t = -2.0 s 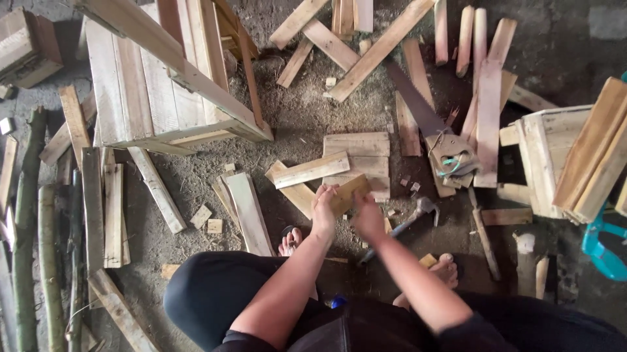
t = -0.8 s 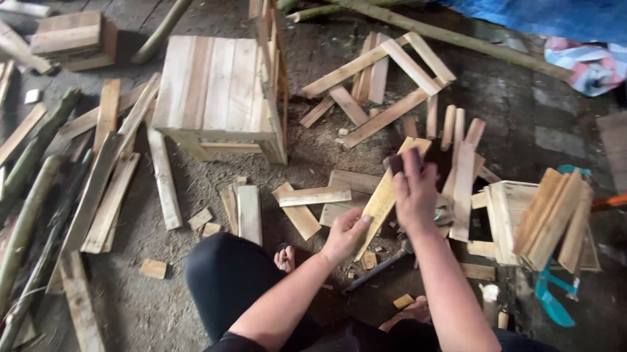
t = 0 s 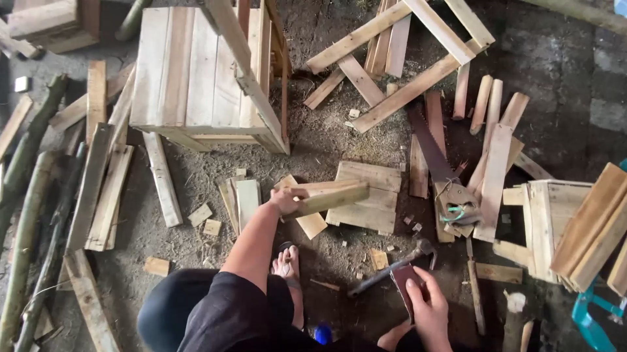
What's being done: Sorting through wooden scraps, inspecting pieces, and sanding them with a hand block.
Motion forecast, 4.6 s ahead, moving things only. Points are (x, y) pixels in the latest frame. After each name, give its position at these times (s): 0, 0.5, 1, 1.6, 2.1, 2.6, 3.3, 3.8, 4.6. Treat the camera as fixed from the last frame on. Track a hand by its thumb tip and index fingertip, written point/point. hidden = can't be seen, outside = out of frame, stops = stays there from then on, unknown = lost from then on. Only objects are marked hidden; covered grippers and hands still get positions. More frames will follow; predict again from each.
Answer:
yellowish wooden slat: (326, 199) (318, 200) (308, 208) (323, 204) (422, 225) (425, 232) (402, 254) (404, 247) (370, 212)
reddish sanding block: (406, 284) (401, 282) (404, 275) (438, 271) (457, 285) (465, 284) stops
pale wooden slat: (321, 187) (326, 189) (314, 222) (323, 218) (414, 243) (409, 244) (394, 260) (396, 256) (373, 206)
tan wooden slat: (304, 211) (304, 211) (296, 197) (308, 190) (412, 211) (416, 208) stops
left hand: (303, 202)/(307, 199) (323, 211)/(316, 181) (320, 218)/(307, 213) (336, 215)/(327, 211) (429, 248)/(413, 239) (414, 268)/(409, 245) (403, 262)/(404, 250) (406, 249)/(407, 236) (372, 205)/(375, 191)
right hand: (409, 285)/(413, 270) (405, 282)/(409, 271) (410, 270)/(410, 270) (440, 267)/(444, 270) (466, 274)/(482, 279) (411, 242)/(428, 225) (417, 222)/(435, 210) (416, 218)/(428, 204) (382, 272)/(383, 244)

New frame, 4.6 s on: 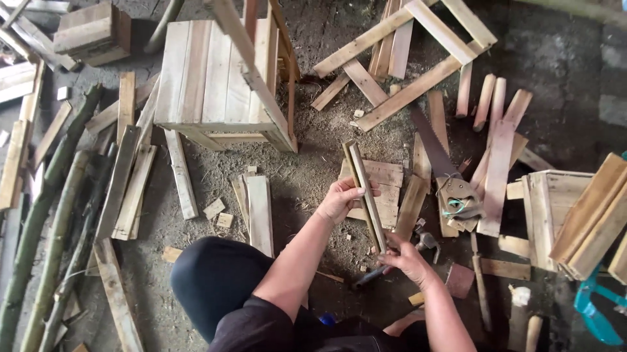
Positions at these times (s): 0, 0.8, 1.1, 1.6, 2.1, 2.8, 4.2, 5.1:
yellowish wooden slat: (364, 198) (369, 202) (365, 203) (350, 196) (363, 196) (368, 200) stops
bunch of light brown slats: (599, 229) (599, 229) (599, 229) (599, 229) (599, 229) outside (607, 209) (611, 216)
left hand: (365, 190)/(369, 177) (369, 208)/(375, 190) (361, 211)/(371, 190) (330, 191)/(349, 172) (349, 185)/(359, 174) (365, 189)/(368, 183) stops
right hand: (374, 258)/(378, 233) (367, 263)/(381, 229) (365, 264)/(376, 233) (402, 247)/(399, 222) (403, 243)/(401, 229) (580, 241)/(596, 249) (557, 243)/(586, 244) (552, 242)/(595, 252)

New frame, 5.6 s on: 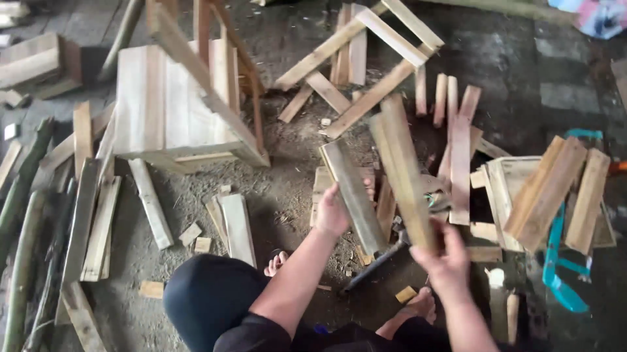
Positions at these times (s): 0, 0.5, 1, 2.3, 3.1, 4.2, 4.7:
yellowish wooden slat: (353, 198) (343, 201) (341, 207) (368, 196) (332, 203) (351, 189) (366, 175)
reddish sanding block: (444, 272) (444, 272) (444, 272) (444, 272) (444, 272) hidden (433, 250)
bunch of light brown slats: (404, 176) (352, 191) (344, 199) (367, 202) (332, 200) (350, 176) (375, 162)
wide light brown slat: hidden hidden (569, 178) (553, 191) stops
left hand: (338, 183)/(355, 168) (333, 183)/(348, 174) (327, 180)/(330, 160) (369, 212)/(381, 190) (317, 181)/(318, 183) (360, 206)/(352, 182) (355, 195)/(347, 176)
right hand: (419, 252)/(433, 222) (375, 252)/(393, 224) (538, 221)/(565, 222) (361, 242)/(380, 209) (363, 232)/(365, 221) (350, 187)/(358, 186) (424, 233)/(428, 238)

